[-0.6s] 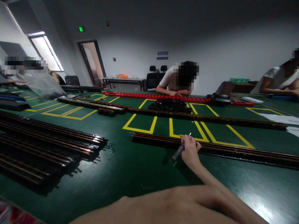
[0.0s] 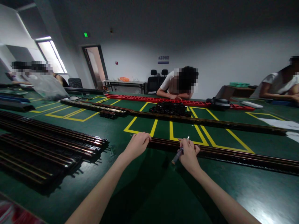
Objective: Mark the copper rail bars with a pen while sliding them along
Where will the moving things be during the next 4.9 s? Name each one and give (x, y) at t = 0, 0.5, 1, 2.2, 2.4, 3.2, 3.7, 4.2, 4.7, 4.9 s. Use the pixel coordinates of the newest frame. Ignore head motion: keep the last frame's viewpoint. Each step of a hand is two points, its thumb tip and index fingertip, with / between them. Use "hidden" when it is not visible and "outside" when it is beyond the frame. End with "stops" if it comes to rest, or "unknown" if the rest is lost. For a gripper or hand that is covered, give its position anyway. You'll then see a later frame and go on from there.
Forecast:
purple-grey marking pen: (178, 154) (179, 155) (179, 155) (153, 144) (154, 141) (156, 138) (158, 138) (162, 137) stops
long black rail with copper bars: (213, 153) (208, 153) (206, 153) (198, 151) (198, 152) (197, 151) stops
left hand: (148, 138)/(151, 142) (135, 134)/(137, 137) (135, 135)/(138, 138) stops
right hand: (183, 152)/(179, 148) (176, 148)/(179, 149) (178, 149)/(180, 149) (142, 138)/(144, 142) (143, 137)/(145, 140) (143, 136)/(145, 140) (146, 136)/(147, 140) (150, 134)/(152, 138) stops

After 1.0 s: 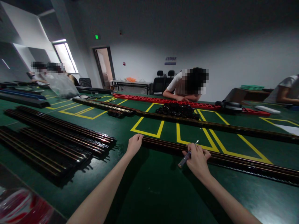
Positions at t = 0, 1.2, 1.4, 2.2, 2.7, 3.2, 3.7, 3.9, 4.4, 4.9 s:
purple-grey marking pen: (186, 158) (160, 146) (162, 142) (163, 140) (166, 140) (170, 139) (169, 138) (170, 138) (170, 141) (176, 145)
long black rail with copper bars: (216, 158) (208, 156) (208, 157) (206, 156) (205, 155) (206, 155) (206, 155) (206, 154) (208, 157) (211, 157)
left hand: (141, 135)/(144, 138) (141, 134)/(145, 137) (141, 134)/(145, 137) (141, 134)/(145, 137) (141, 134)/(145, 137) (141, 134)/(145, 137) (141, 134)/(145, 137) (143, 134)/(146, 136) (148, 145)/(151, 138) (148, 142)/(150, 139)
right hand: (185, 152)/(187, 153) (150, 139)/(151, 143) (150, 137)/(152, 141) (150, 137)/(152, 141) (153, 137)/(154, 141) (158, 135)/(159, 139) (158, 136)/(159, 140) (158, 136)/(159, 140) (157, 139)/(158, 142) (162, 143)/(162, 145)

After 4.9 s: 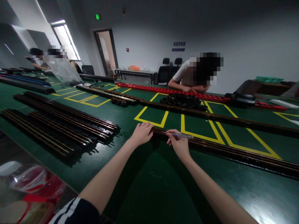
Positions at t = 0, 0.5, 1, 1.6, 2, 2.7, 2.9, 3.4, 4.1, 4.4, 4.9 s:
left hand: (152, 131)/(154, 128) (147, 130)/(154, 126) (152, 133)/(156, 127) (156, 133)/(156, 128) (153, 134)/(154, 131) (147, 131)/(148, 128) (147, 131)/(148, 128) (145, 131)/(149, 127) (144, 130)/(150, 127) (141, 129)/(150, 126) (144, 131)/(151, 126)

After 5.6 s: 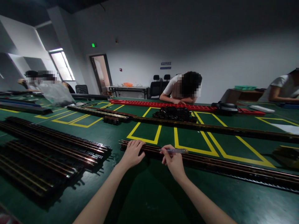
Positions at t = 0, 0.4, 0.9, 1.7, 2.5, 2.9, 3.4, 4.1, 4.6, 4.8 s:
purple-grey marking pen: (175, 151) (175, 151) (175, 151) (177, 152) (183, 154) (188, 154) stops
long black rail with copper bars: (208, 163) (209, 163) (208, 163) (207, 163) (218, 166) (220, 167) (222, 167) (221, 167) stops
left hand: (142, 151)/(145, 145) (141, 151)/(145, 145) (142, 151)/(145, 145) (143, 150)/(145, 144) (152, 155)/(153, 145) (153, 154)/(152, 145) (156, 154)/(152, 145) (160, 155)/(150, 145) (160, 154)/(153, 147) (157, 152)/(153, 145)
right hand: (161, 149)/(160, 152) (162, 148)/(160, 152) (162, 148)/(161, 152) (161, 149)/(161, 152) (168, 152)/(169, 153) (172, 151)/(172, 154) stops

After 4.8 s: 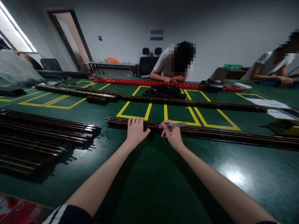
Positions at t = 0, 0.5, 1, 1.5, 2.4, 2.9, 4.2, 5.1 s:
left hand: (148, 127)/(144, 122) (146, 127)/(149, 122) (142, 126)/(148, 121) (142, 128)/(147, 121) (149, 129)/(146, 122) (145, 128)/(143, 122) (140, 127)/(144, 121) (142, 126)/(144, 122)

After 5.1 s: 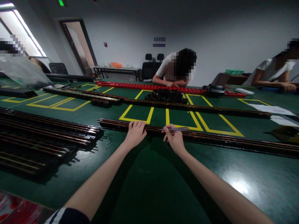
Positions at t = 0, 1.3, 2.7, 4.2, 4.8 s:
long black rail with copper bars: (198, 138) (195, 137) (194, 137) (192, 137) (190, 136)

